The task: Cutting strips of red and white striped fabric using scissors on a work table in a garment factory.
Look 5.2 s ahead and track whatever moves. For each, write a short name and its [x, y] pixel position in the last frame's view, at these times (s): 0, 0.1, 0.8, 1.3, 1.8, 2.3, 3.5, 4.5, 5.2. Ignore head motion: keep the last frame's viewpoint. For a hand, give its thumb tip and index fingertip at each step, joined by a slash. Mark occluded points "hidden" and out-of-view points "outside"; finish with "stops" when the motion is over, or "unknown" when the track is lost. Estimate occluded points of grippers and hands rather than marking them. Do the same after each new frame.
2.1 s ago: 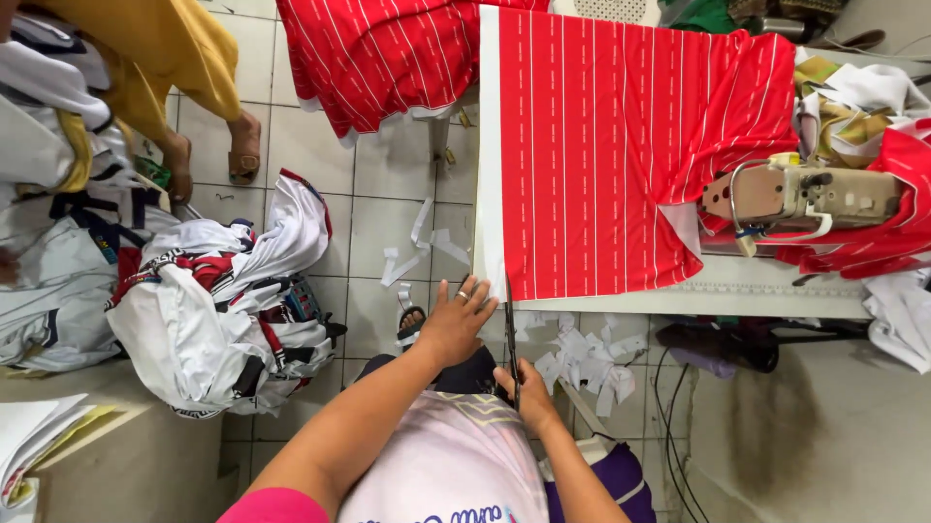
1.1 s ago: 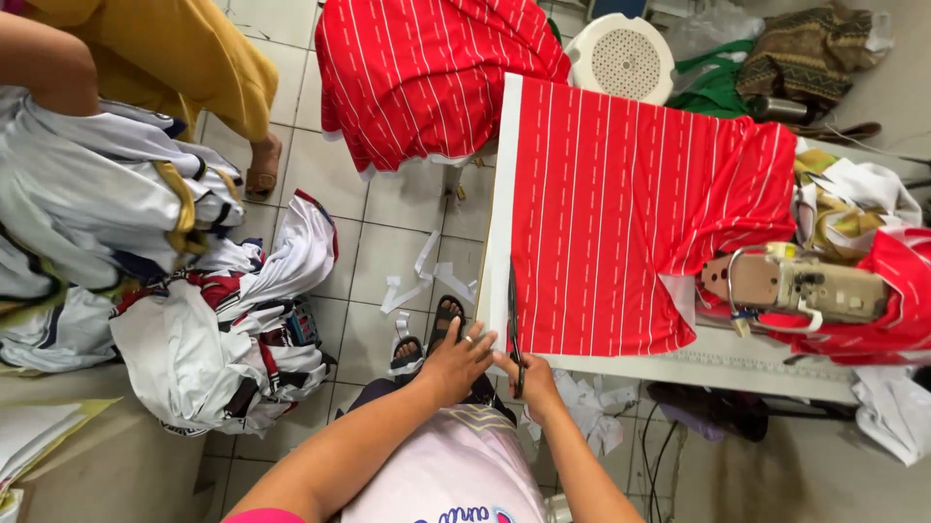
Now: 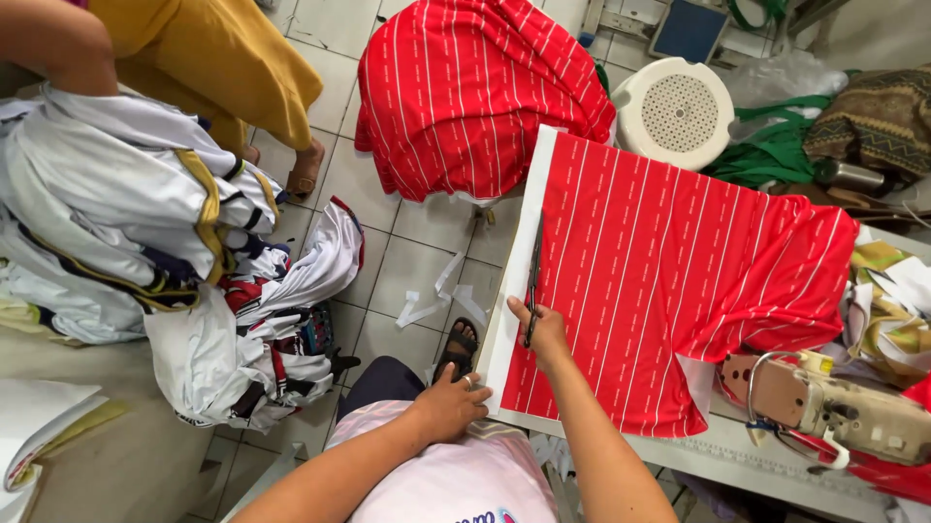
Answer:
black scissors: [532, 288] [534, 282] [532, 362] [546, 495] [547, 505] [528, 473] [528, 410] [542, 368] [563, 304]
red and white striped fabric panel: [658, 279] [660, 279] [637, 292] [607, 314] [630, 310] [649, 310] [643, 299] [655, 296] [655, 292]
left hand: [468, 422]/[486, 415] [466, 419]/[485, 413] [444, 438]/[448, 415] [477, 449]/[508, 424] [483, 445]/[509, 414] [481, 448]/[507, 417] [475, 452]/[499, 418] [472, 459]/[498, 421] [483, 447]/[499, 418]
right hand: [509, 300]/[522, 320] [514, 290]/[519, 308] [526, 389]/[529, 421] [541, 519]/outside outside [510, 498]/[513, 512] [507, 430]/[513, 452] [519, 385]/[528, 408] [542, 320]/[549, 339]

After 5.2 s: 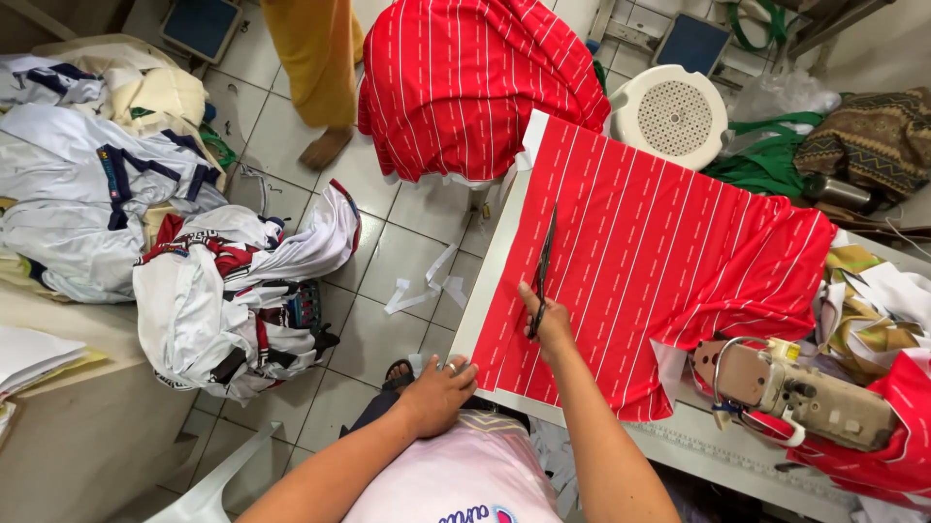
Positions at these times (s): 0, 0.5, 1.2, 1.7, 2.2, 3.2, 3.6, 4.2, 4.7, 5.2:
black scissors: [543, 273] [547, 252] [539, 486] [517, 438] [523, 418] [555, 348] [565, 312] [582, 267] [587, 284] [576, 492]
red and white striped fabric panel: [633, 269] [630, 265] [621, 281] [625, 289] [627, 293] [634, 281] [634, 273] [641, 267] [632, 267] [626, 281]
left hand: [457, 410]/[474, 384] [461, 409]/[474, 382] [473, 421]/[502, 386] [471, 432]/[497, 390] [472, 436]/[498, 393] [474, 440]/[501, 392] [475, 431]/[501, 389] [477, 412]/[502, 388] [485, 421]/[498, 389] [505, 430]/[527, 394]
right hand: [522, 287]/[528, 307] [527, 263]/[537, 286] [532, 515]/outside [494, 455]/[498, 480] [502, 430]/[506, 453] [534, 356]/[538, 381] [544, 324]/[549, 349] [564, 274]/[568, 300] [575, 298]/[576, 324] [574, 522]/outside

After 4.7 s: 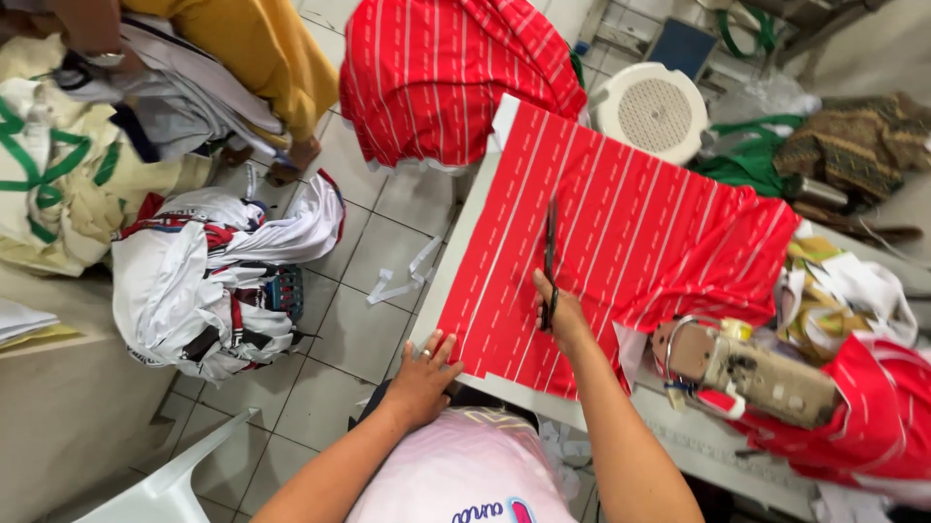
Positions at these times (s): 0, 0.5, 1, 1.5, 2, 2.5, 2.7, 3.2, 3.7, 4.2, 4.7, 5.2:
black scissors: [550, 264] [533, 473] [502, 427] [517, 397] [533, 361] [551, 319] [552, 311] [567, 279] [574, 260] [572, 377] [561, 406] [550, 434]
red and white striped fabric panel: [596, 250] [590, 264] [589, 268] [593, 264] [591, 261] [595, 256] [596, 255] [595, 251] [607, 245] [589, 263] [594, 273] [591, 281]
left hand: [445, 398]/[461, 368] [465, 409]/[490, 374] [461, 416]/[487, 379] [459, 416]/[487, 379] [458, 417]/[487, 378] [457, 408]/[486, 375] [457, 403]/[485, 374] [466, 392]/[484, 373] [466, 390]/[482, 381] [502, 384]/[530, 368] [503, 399]/[538, 371] [510, 417]/[535, 378]
right hand: [537, 277]/[539, 304] [528, 502]/outside [478, 444]/[482, 471] [490, 413]/[497, 437] [510, 367]/[515, 394] [530, 325]/[531, 353] [526, 324]/[533, 350] [543, 293]/[550, 311] [555, 271]/[562, 291] [561, 406]/[563, 406] unknown

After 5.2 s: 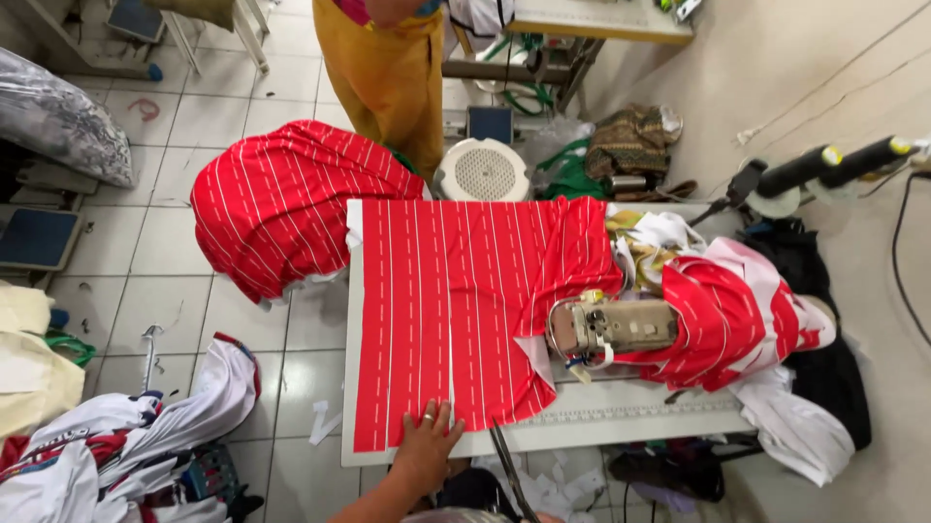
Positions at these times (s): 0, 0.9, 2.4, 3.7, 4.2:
black scissors: [514, 477] [494, 475] [505, 387] [485, 382] [485, 381]
red and white striped fabric panel: [468, 317] [471, 306] [449, 288] [468, 305] [469, 301]
left hand: [454, 471]/[463, 423] [452, 474]/[465, 427] [442, 492]/[459, 432] [444, 477]/[462, 432] [441, 470]/[461, 432]
right hand: [510, 511]/[510, 515] [478, 506]/outside [485, 406]/[501, 426] [472, 405]/[479, 424] [472, 401]/[489, 420]

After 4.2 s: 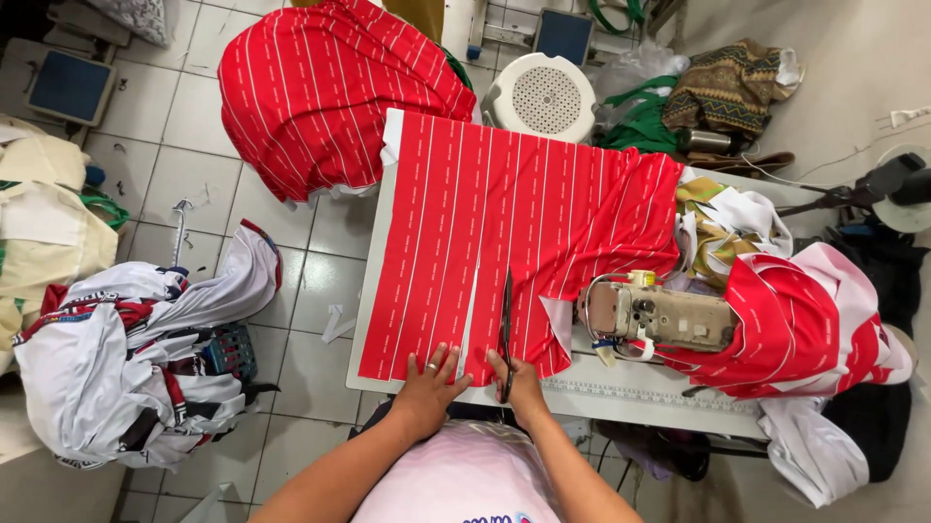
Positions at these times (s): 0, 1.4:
black scissors: [506, 334] [518, 250]
right hand: [488, 351]/[502, 373] [502, 260]/[512, 283]

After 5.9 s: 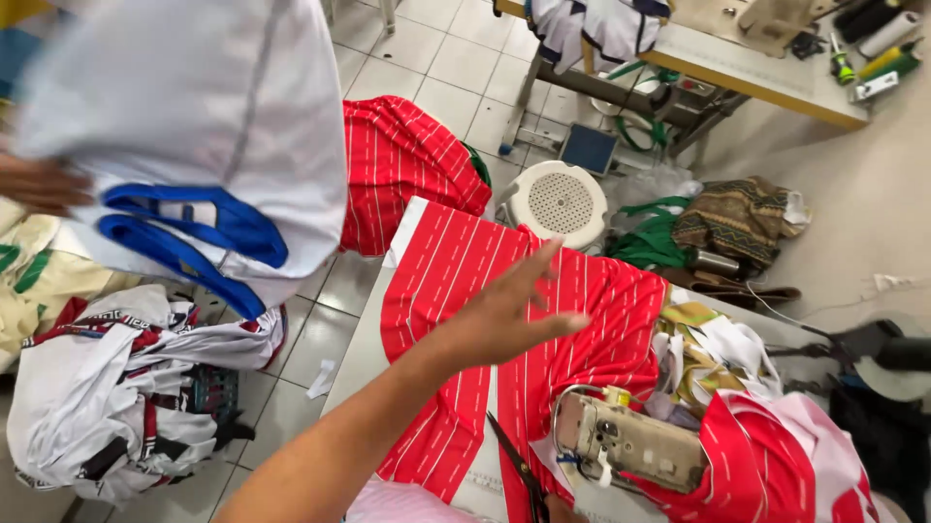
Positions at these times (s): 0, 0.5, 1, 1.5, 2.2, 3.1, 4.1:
black scissors: hidden [525, 473] [528, 520] [511, 344] [598, 267] [573, 249] [464, 391]
red and white striped fabric panel: [509, 341] [512, 349] [495, 350] [488, 356] [491, 355] [495, 347] [497, 345]
left hand: [589, 320]/[563, 237] [464, 404]/[449, 348] [401, 485]/[418, 477] [406, 404]/[411, 356] [423, 397]/[418, 345] [423, 386]/[420, 332] [400, 459]/[393, 400]

